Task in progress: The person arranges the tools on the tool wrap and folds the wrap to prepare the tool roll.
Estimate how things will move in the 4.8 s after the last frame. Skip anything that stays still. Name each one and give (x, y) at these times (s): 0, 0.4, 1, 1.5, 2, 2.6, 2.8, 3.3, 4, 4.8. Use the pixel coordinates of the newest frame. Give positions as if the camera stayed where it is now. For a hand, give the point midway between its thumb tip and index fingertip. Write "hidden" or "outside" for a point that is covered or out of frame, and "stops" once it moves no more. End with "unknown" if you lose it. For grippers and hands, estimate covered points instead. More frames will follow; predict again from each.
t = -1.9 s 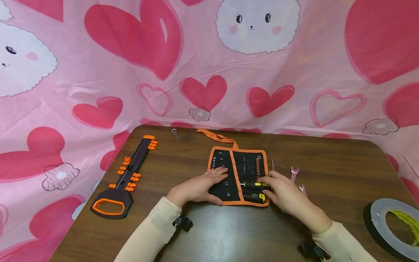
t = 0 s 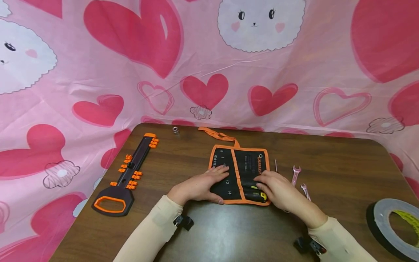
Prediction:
large silver combination wrench: (295, 177) (295, 177) (295, 177) (295, 177) (295, 177) (295, 177) (295, 177) (295, 177) (292, 190) (293, 186)
right hand: (255, 186) (255, 186) (253, 186) (254, 184) (252, 183) (260, 183) (266, 183) (279, 185) (293, 194) (294, 193)

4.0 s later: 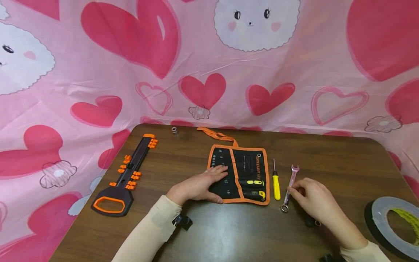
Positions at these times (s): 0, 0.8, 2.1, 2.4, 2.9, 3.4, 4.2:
large silver combination wrench: (289, 188) (291, 185) (292, 181) (295, 175) (289, 169) (275, 170) (260, 174)
right hand: (291, 193) (292, 193) (294, 188) (298, 181) (299, 176) (285, 173) (267, 178)

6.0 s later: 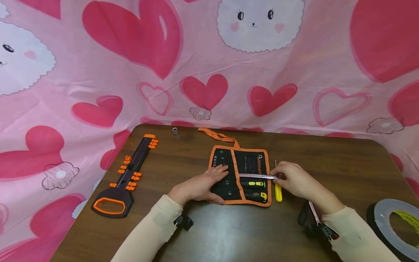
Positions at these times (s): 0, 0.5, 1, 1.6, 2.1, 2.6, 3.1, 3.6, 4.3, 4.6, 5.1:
large silver combination wrench: (257, 176) (256, 175) (250, 175) (246, 174) (243, 177) stops
yellow-handled screwdriver: (278, 187) (278, 187) (278, 187) (278, 187) (278, 187) (278, 187) (283, 183) (282, 181) (275, 172) (271, 169) (263, 168)
right hand: (272, 181) (273, 179) (268, 179) (256, 177) (253, 179) (276, 180) (278, 193) (284, 194) (282, 180) (280, 177) (274, 174)

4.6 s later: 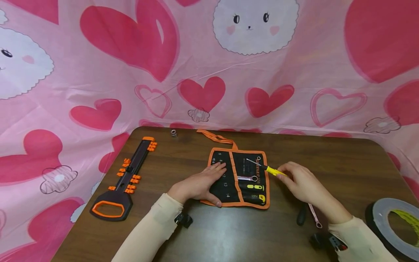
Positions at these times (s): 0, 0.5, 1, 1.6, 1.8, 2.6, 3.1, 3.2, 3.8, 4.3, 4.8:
yellow-handled screwdriver: (268, 169) (261, 169) (257, 171) (251, 169) (248, 169) (244, 169) stops
right hand: (278, 178) (272, 175) (268, 173) (263, 171) (260, 171) (254, 170) (252, 170) (251, 170) (250, 169) (262, 171) (283, 180)

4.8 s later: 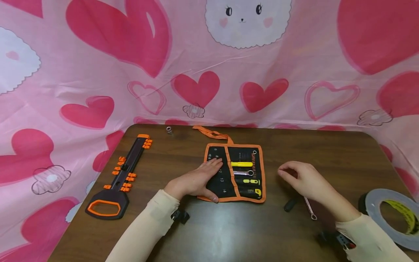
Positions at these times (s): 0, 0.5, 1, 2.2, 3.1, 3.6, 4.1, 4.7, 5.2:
black-handled screwdriver: (292, 203) (292, 203) (292, 203) (295, 194) (298, 188) (292, 180) (277, 164) (259, 161) (253, 158)
right hand: (279, 174) (292, 185) (299, 194) (297, 198) (301, 190) (293, 181) (281, 168) (265, 163) (259, 159)

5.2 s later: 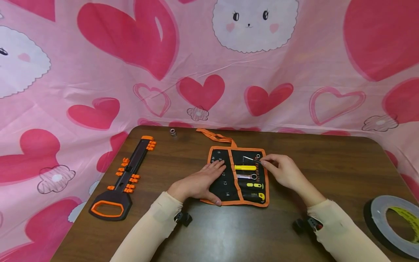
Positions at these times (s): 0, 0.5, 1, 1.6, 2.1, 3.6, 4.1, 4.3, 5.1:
black-handled screwdriver: (257, 161) (251, 161) (247, 162) (243, 162) stops
right hand: (262, 163) (256, 162) (253, 160) (250, 159) (247, 159) (243, 159) (255, 161) (260, 163) (283, 176)

